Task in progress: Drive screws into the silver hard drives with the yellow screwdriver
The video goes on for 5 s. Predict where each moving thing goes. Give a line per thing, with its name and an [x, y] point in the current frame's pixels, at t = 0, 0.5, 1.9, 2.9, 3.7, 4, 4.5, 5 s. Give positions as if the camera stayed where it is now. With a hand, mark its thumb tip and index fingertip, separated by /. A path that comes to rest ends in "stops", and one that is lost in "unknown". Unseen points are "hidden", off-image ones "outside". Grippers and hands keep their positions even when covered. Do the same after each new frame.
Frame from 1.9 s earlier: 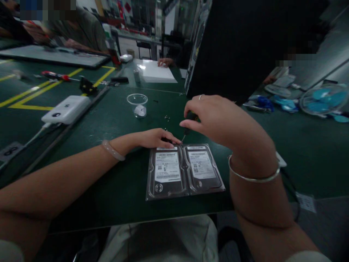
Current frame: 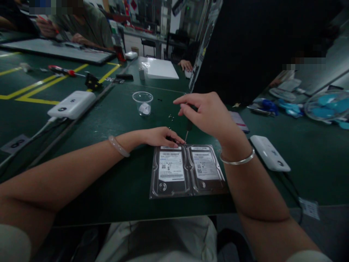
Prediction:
yellow and black screwdriver: [189, 124] [191, 123] [201, 125] [197, 124] [190, 122] stops
right hand: [183, 105]/[174, 105] [178, 104]/[187, 111] [203, 120]/[202, 117] [202, 104]/[192, 109] [193, 101]/[183, 108] [186, 103]/[183, 113] [191, 103]/[189, 107] [184, 99]/[188, 104]

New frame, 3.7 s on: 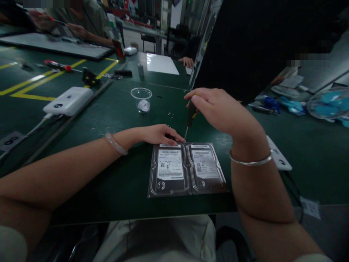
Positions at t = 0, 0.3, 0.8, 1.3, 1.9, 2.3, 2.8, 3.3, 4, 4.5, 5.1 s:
yellow and black screwdriver: [190, 119] [190, 119] [192, 120] [190, 118] [202, 119] [203, 120] [204, 123] [201, 122] [201, 124] stops
right hand: [193, 96]/[183, 104] [186, 98]/[183, 110] [192, 99]/[189, 104] [183, 95]/[188, 101] [207, 114]/[205, 98] [201, 120]/[205, 100] [199, 125]/[207, 102] [202, 127]/[214, 90] [197, 130]/[207, 100] [204, 124]/[205, 104] [202, 124]/[205, 107]

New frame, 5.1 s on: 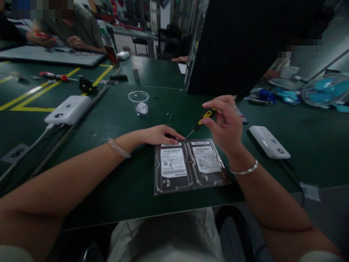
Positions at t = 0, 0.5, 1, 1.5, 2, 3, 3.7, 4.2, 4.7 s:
right hand: [200, 120]/[202, 104] [200, 120]/[204, 104] [201, 120]/[204, 105] [199, 119]/[204, 99] [203, 121]/[203, 101] [205, 116]/[203, 105] [199, 123]/[203, 105] [203, 122]/[202, 100] [205, 118]/[203, 100]

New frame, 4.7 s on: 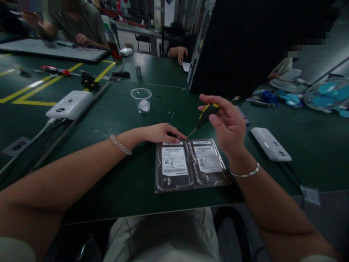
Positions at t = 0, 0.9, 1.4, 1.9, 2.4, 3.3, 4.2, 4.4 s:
yellow and black screwdriver: [202, 120] [203, 122] [200, 120] [199, 122] [203, 123] [192, 114] [193, 115] [195, 114]
right hand: [209, 117]/[208, 98] [205, 116]/[209, 102] [207, 118]/[208, 101] [205, 120]/[205, 104] [199, 125]/[204, 114] [196, 106]/[183, 93] [185, 99]/[185, 98] [186, 98]/[179, 101]

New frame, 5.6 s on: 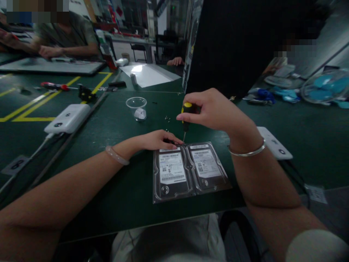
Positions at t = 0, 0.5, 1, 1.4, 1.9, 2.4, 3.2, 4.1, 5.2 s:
right hand: [177, 117]/[182, 113] [182, 106]/[171, 99] [171, 123]/[189, 117] [175, 122]/[180, 112] [187, 120]/[183, 116] [185, 116]/[172, 105] [192, 111]/[180, 113] [176, 106]/[173, 112] [181, 105]/[169, 105]

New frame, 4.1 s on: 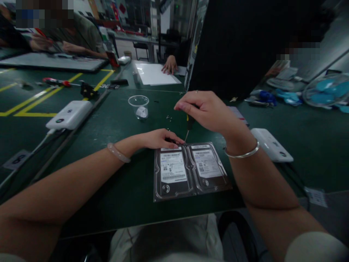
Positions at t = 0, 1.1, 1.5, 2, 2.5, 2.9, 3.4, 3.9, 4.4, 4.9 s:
right hand: [180, 105]/[176, 112] [184, 105]/[172, 104] [179, 106]/[181, 107] [189, 113]/[178, 107] [188, 118]/[184, 110] [178, 112]/[186, 111] [182, 115]/[173, 111] [179, 113]/[174, 108] [183, 121]/[174, 113] [188, 105]/[181, 111]

